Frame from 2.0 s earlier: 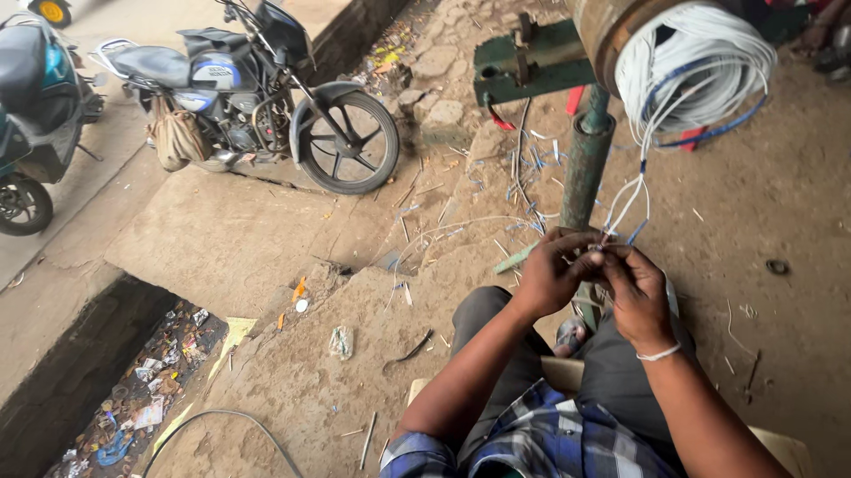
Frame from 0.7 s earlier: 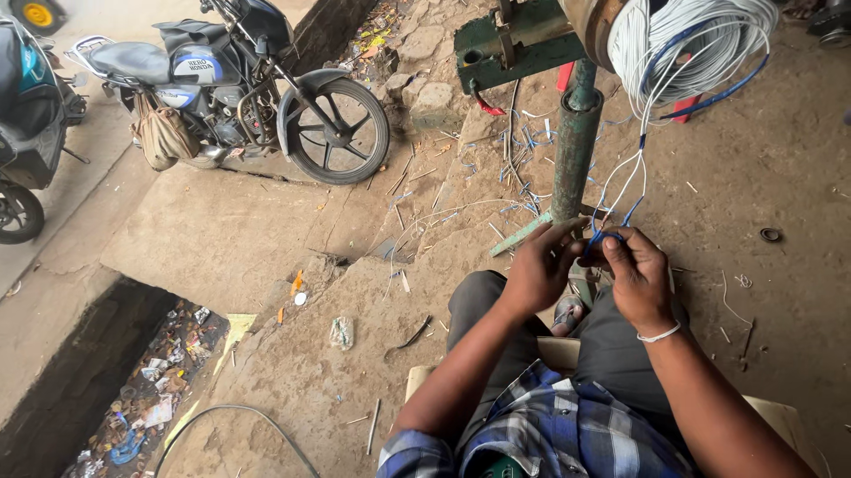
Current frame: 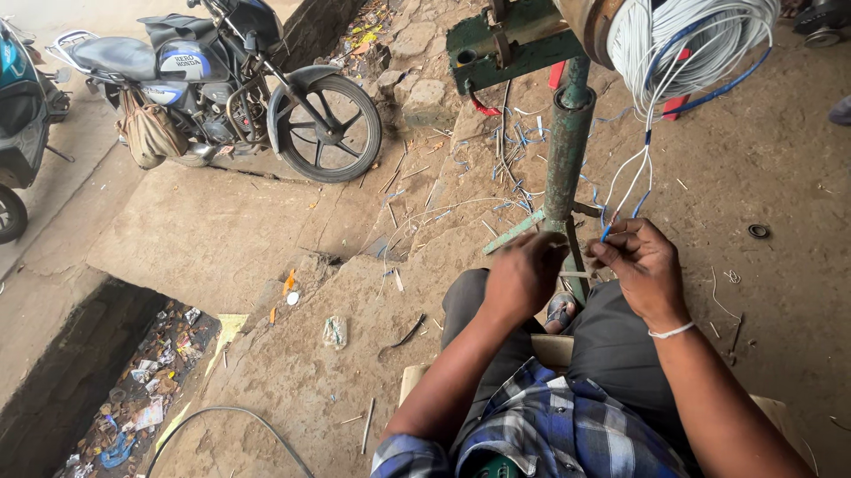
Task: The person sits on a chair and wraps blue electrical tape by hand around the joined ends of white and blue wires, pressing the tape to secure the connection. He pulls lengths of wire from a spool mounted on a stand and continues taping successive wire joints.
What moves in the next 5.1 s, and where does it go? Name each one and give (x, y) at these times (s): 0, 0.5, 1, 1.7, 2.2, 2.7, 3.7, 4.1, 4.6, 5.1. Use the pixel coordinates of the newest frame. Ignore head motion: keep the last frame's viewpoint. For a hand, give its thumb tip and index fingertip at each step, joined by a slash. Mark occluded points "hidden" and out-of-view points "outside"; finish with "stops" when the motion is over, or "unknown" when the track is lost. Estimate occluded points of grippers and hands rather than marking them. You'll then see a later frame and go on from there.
grey cable with blue-taped wire ends: (606, 239) (618, 240) (732, 166) stops
black tape with yellow backing: (464, 57) (464, 57) (464, 57) (464, 57) (485, 109) (548, 177) (568, 304) (619, 292) (619, 287) (605, 300)
left hand: (556, 251)/(556, 240) (443, 264)/(446, 259) (437, 273)/(433, 265) (460, 280)/(463, 261) (471, 273)/(468, 258) (464, 269)/(467, 264) (560, 326)/(562, 318) (473, 283)/(479, 271) (488, 280)/(492, 276) (499, 275)/(504, 271)
right hand: (600, 246)/(607, 231) (601, 282)/(598, 269) (608, 302)/(605, 292) (601, 296)/(600, 287) (558, 126)/(570, 101) (628, 216)/(628, 213) (582, 336)/(581, 320) (650, 317)/(648, 325) (661, 286)/(623, 290) (622, 305)/(608, 302)

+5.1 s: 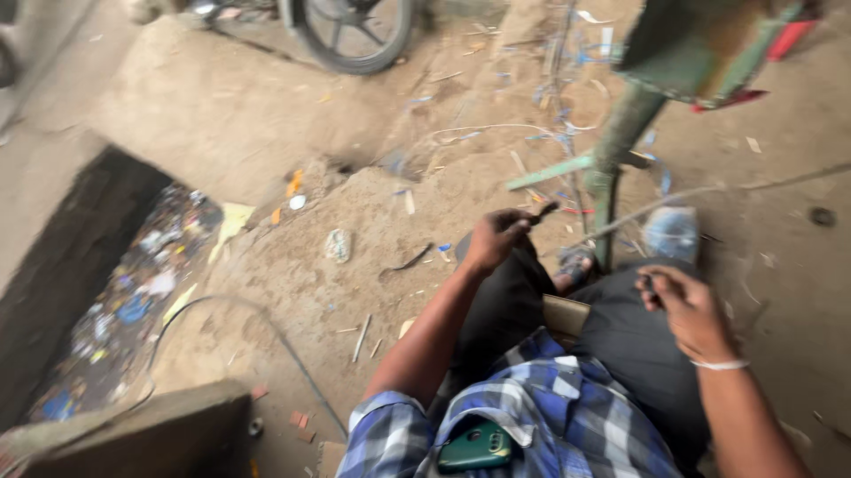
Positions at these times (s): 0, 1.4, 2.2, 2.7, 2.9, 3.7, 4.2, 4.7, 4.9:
black tape with yellow backing: (648, 283) (597, 277) (599, 294) (596, 298) (593, 297) (592, 296) (586, 297) (594, 291) (596, 290)
left hand: (526, 222)/(531, 218) (580, 286)/(584, 280) (593, 297)/(595, 297) (588, 299)/(591, 299) (584, 299)/(586, 298) (587, 298)/(589, 302) (580, 301)/(581, 301) (582, 294)/(587, 294) (584, 294)/(590, 295)
right hand: (657, 281)/(641, 274) (601, 299)/(600, 278) (610, 296)/(615, 291) (600, 301)/(602, 293) (599, 302)/(600, 294) (599, 300)/(602, 293) (597, 303)/(597, 296) (601, 297)/(602, 292) (605, 296)/(606, 290)

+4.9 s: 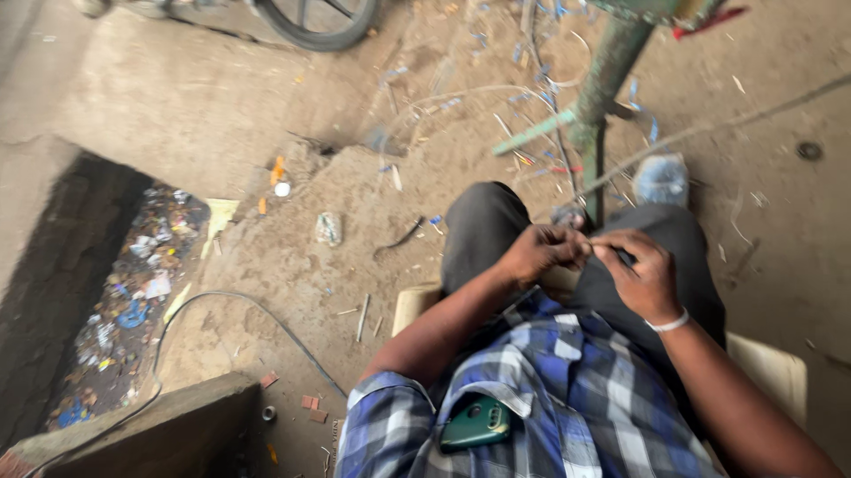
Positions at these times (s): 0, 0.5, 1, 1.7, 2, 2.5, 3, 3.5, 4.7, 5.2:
black tape with yellow backing: (590, 244) (585, 245) (588, 239) (590, 235) (589, 228) (589, 229) (586, 227) (585, 227) (588, 257) (586, 260)
left hand: (579, 248)/(585, 248) (577, 248)/(585, 249) (587, 233)/(589, 238) (580, 234)/(584, 235) (581, 232)/(583, 233) (582, 229)/(584, 229) (577, 233)/(578, 233) (566, 218)/(566, 218) (580, 266)/(578, 259) (581, 266)/(578, 256)
right hand: (600, 246)/(600, 240) (598, 247)/(595, 242) (593, 241)/(594, 234) (596, 237)/(596, 228) (594, 232)/(591, 227) (595, 232)/(596, 224) (591, 237)/(589, 227) (598, 233)/(594, 223) (594, 256)/(594, 253) (592, 263)/(596, 257)

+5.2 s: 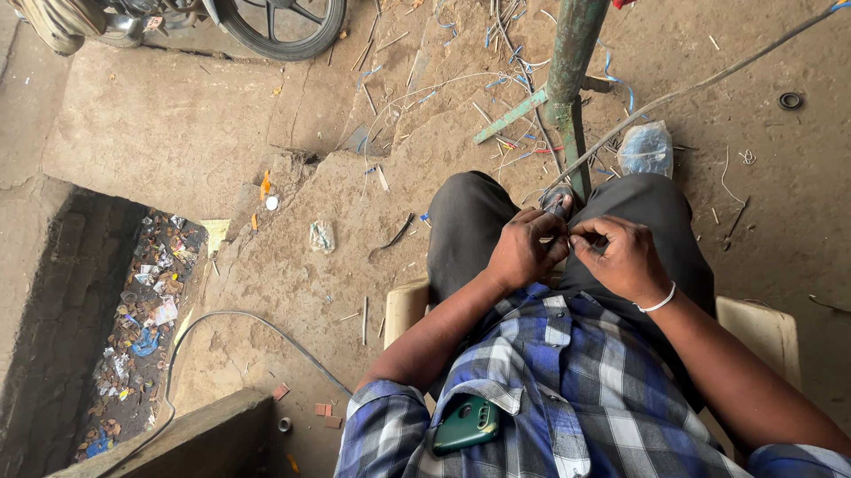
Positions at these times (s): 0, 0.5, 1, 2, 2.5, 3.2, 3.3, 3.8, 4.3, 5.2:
black tape with yellow backing: (569, 236) (575, 242) (575, 248) (579, 219) (583, 210) (567, 211) (562, 208) (559, 216) (539, 225) (545, 215)
left hand: (565, 243)/(562, 233) (567, 260)/(570, 243) (566, 253)/(569, 248) (564, 205)/(570, 209) (564, 205)/(573, 190) (565, 222)/(572, 212) (562, 216)/(568, 210) (552, 220)/(552, 215) (527, 222)/(533, 219) (529, 210)/(530, 212)
right hand: (575, 239)/(579, 232) (578, 247)/(582, 239) (584, 245)/(579, 246) (587, 217)/(583, 213) (593, 213)/(588, 210) (571, 220)/(561, 202) (571, 220)/(562, 202) (558, 223)/(551, 221) (544, 230)/(544, 227) (544, 249)/(548, 246)

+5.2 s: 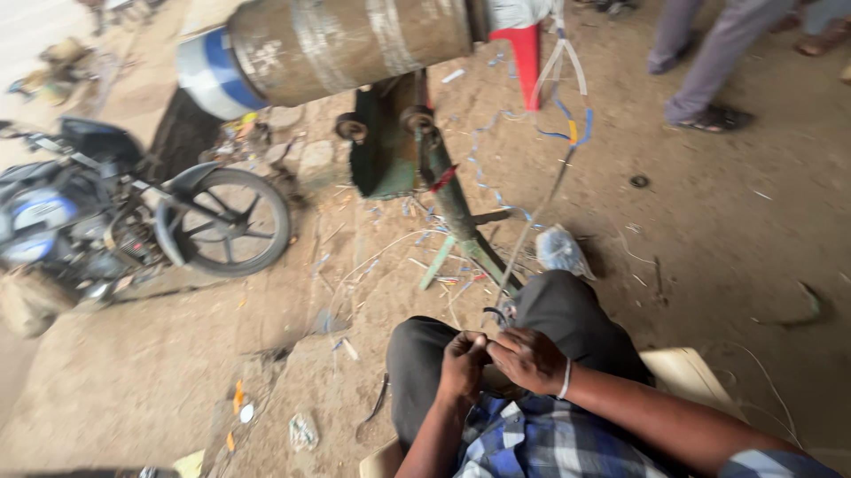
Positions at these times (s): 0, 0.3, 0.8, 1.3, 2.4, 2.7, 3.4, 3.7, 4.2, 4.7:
cylindrical metal motor with white wire winding: (356, 42) (356, 42) (356, 52) (367, 53) (229, 175) stops
green swivelling cradle with rollers: (388, 135) (388, 135) (386, 135) (364, 140) (307, 110) stops
grey cable with blue-taped wire ends: (573, 146) (573, 146) (573, 146) (573, 146) (454, 262) (449, 264) (433, 283) (413, 274) (440, 280) (431, 273)
black tape with yellow backing: (488, 335) (506, 344) (522, 341) (519, 351) (545, 308) (494, 246) (472, 259) (477, 264) (495, 261) (494, 252)
left hand: (476, 335)/(478, 336) (422, 308)/(421, 301) (439, 194)/(429, 169) (387, 197)/(381, 180) (452, 277)/(455, 241) (449, 287)/(453, 245) (434, 289)/(441, 275) (421, 289)/(426, 264) (443, 298)/(453, 262) (438, 282)/(447, 263)
right hand: (496, 365)/(498, 362) (505, 356)/(510, 352) (507, 350)/(510, 347) (517, 363)/(506, 352) (527, 301)/(525, 300) (502, 247)/(502, 247) (493, 212)/(496, 219) (502, 213)/(500, 215) (521, 209)/(523, 216) (526, 202)/(526, 209)

